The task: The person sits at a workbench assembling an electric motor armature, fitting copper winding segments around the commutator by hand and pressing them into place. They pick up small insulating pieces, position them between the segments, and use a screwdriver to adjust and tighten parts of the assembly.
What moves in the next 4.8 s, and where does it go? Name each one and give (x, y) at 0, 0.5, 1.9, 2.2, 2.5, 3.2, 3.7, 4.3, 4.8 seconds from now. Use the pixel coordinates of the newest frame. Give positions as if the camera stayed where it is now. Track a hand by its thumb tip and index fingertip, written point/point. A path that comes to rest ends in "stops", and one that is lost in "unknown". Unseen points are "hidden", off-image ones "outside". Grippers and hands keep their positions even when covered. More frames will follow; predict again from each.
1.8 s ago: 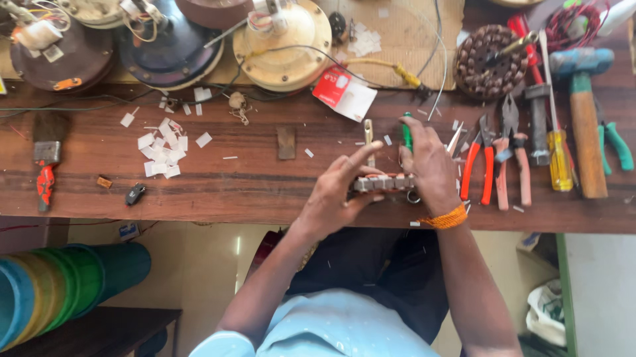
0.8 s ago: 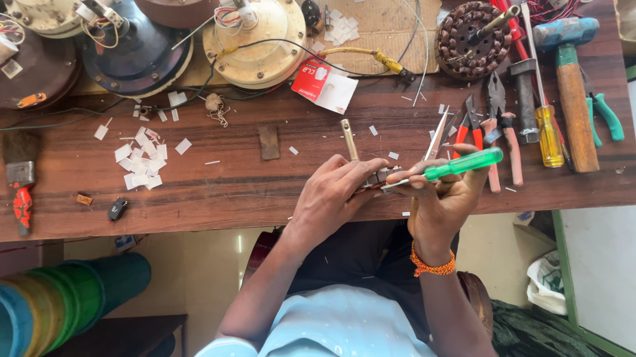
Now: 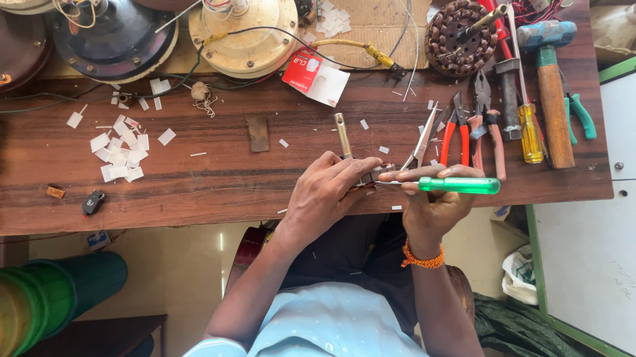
green-handled screwdriver: (439, 184) (426, 193) (421, 180) (426, 193) (440, 175) (435, 182) (455, 141) (366, 128) (366, 128)
left hand: (367, 194)/(379, 155) (367, 194)/(378, 155) (371, 186)/(378, 147) (373, 187)/(372, 136) (371, 183)/(374, 155) (369, 181)/(372, 152) (367, 187)/(368, 161) stops
right hand: (408, 178)/(444, 174) (396, 188)/(411, 173) (394, 183)/(420, 174) (397, 189)/(425, 184) (419, 177)/(438, 162) (401, 179)/(422, 174) (421, 154)/(430, 142) (378, 184)/(369, 154) (380, 186)/(368, 154)

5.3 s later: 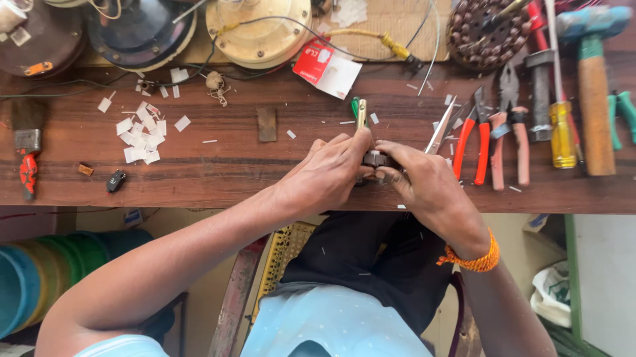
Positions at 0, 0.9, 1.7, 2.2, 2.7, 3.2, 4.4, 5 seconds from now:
copper-wound motor armature with shaft: (370, 160) (361, 169) (363, 181) (364, 169) (363, 175) (364, 172) (362, 176) (357, 178)
green-handled screwdriver: (355, 108) (355, 108) (476, 150) (378, 213) (371, 229) (372, 226) (426, 149) (387, 127)
left hand: (371, 173)/(368, 153) (358, 184)/(364, 129) (363, 196)/(366, 169) (360, 184)/(368, 136) (359, 188)/(360, 116) (357, 190)/(371, 132) (359, 190)/(350, 142) (357, 190)/(352, 142)
right hand: (388, 172)/(379, 143) (411, 135)/(408, 121) (473, 158)/(504, 123) (372, 207)/(368, 187) (369, 198)/(353, 198) (373, 195)/(356, 199) (418, 149)/(424, 145) (367, 171)/(368, 160)

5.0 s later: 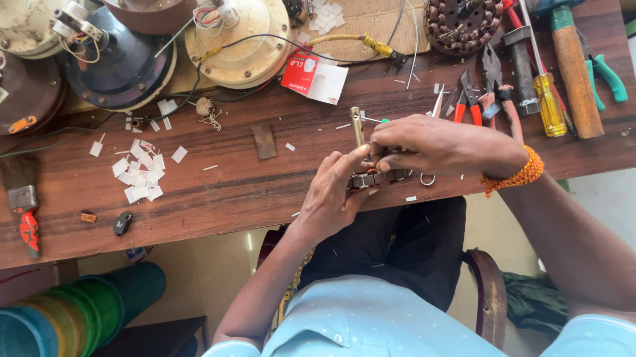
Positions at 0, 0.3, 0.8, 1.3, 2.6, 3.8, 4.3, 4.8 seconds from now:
copper-wound motor armature with shaft: (373, 178) (378, 179) (374, 158) (374, 155) (374, 145) (380, 155) stops
small white insulating piece: hidden (403, 70) (462, 133) (380, 181) (392, 149) (390, 161) stops
left hand: (373, 189)/(365, 144) (372, 195)/(380, 147) (382, 176)/(387, 136) (379, 168)/(385, 137) (378, 157)/(387, 127) (383, 169)/(389, 143) stops
right hand: (381, 169)/(379, 158) (408, 66)/(405, 76) (474, 132)/(469, 123) (380, 173)/(389, 178) (396, 148)/(403, 147) (399, 167)/(402, 156) stops

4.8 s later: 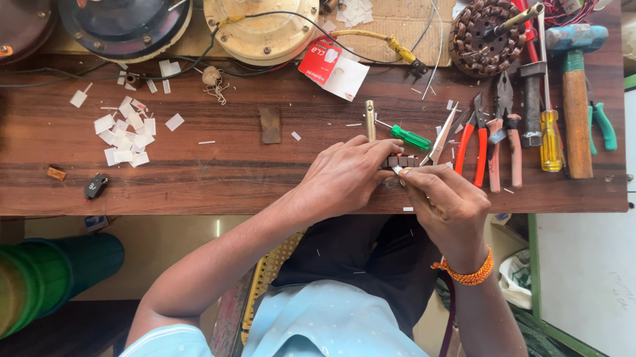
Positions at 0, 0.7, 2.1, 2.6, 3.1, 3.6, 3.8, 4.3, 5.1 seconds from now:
copper-wound motor armature with shaft: (388, 162) (390, 162) (382, 182) (385, 162) (386, 161) (382, 162) (382, 162) (376, 162) (376, 157)
green-handled screwdriver: (403, 134) (403, 134) (403, 134) (398, 130) (473, 162) (478, 171) (471, 165) (448, 166) (433, 170)
left hand: (389, 176)/(397, 147) (378, 179)/(392, 154) (392, 194)/(382, 174) (386, 175)/(387, 145) (392, 173)/(393, 148) (384, 177)/(377, 120) (386, 175)/(384, 143) (385, 175)/(383, 146) (386, 167)/(387, 139)
right hand: (405, 178)/(406, 169) (405, 178)/(400, 167) (398, 192)/(402, 170) (415, 138)/(421, 122) (513, 161)/(505, 142) (496, 172)/(487, 145) (478, 171)/(476, 146) (437, 168)/(476, 127) (406, 161)/(409, 150)

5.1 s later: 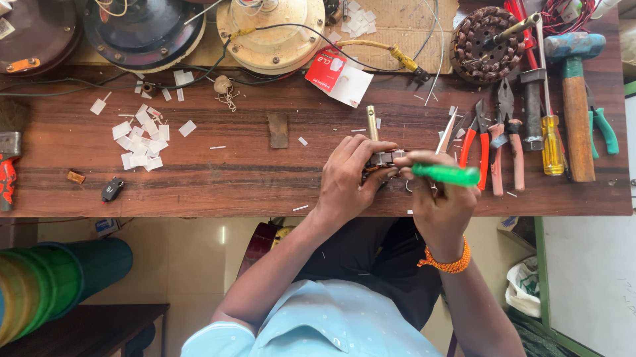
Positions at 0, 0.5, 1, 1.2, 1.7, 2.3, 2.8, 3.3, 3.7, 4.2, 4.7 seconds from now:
copper-wound motor armature with shaft: (381, 161) (381, 163) (386, 158) (388, 163) (391, 166) (389, 160) (380, 167) (387, 166) (389, 166) (388, 167) (388, 179)
green-handled screwdriver: (435, 173) (443, 175) (471, 158) (468, 161) (462, 191) (451, 189) (471, 171) (454, 174) (453, 185) (455, 192) (467, 195)
left hand: (390, 171)/(391, 144) (390, 174)/(391, 145) (397, 172)/(391, 145) (400, 172)/(396, 149) (402, 178)/(407, 154) (399, 172)/(402, 146) (381, 180)/(375, 152) (395, 176)/(401, 149) (397, 177)/(407, 149) (395, 178)/(406, 148) (392, 195)/(402, 146)
right hand: (410, 165)/(412, 154) (414, 164)/(417, 162) (443, 157)/(451, 146) (437, 162)/(444, 152) (425, 177)/(433, 174) (422, 172)/(424, 165) (437, 168)/(446, 159) (420, 170)/(430, 161) (420, 175)/(429, 169) (421, 179)/(431, 175) (431, 185)/(438, 180)

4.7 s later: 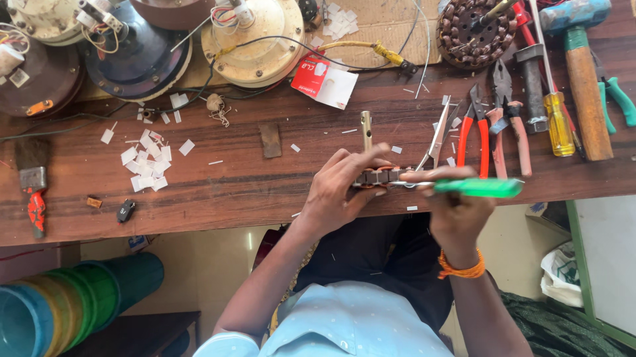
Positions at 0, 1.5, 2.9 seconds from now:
copper-wound motor armature with shaft: (378, 178) (379, 197) (374, 188)
green-handled screwdriver: (459, 186) (468, 187) (455, 171)
left hand: (385, 192)/(386, 142) (365, 210)/(377, 187) (381, 204)/(382, 174)
right hand: (424, 179)/(431, 173) (434, 191)/(441, 179) (413, 175)/(417, 160)

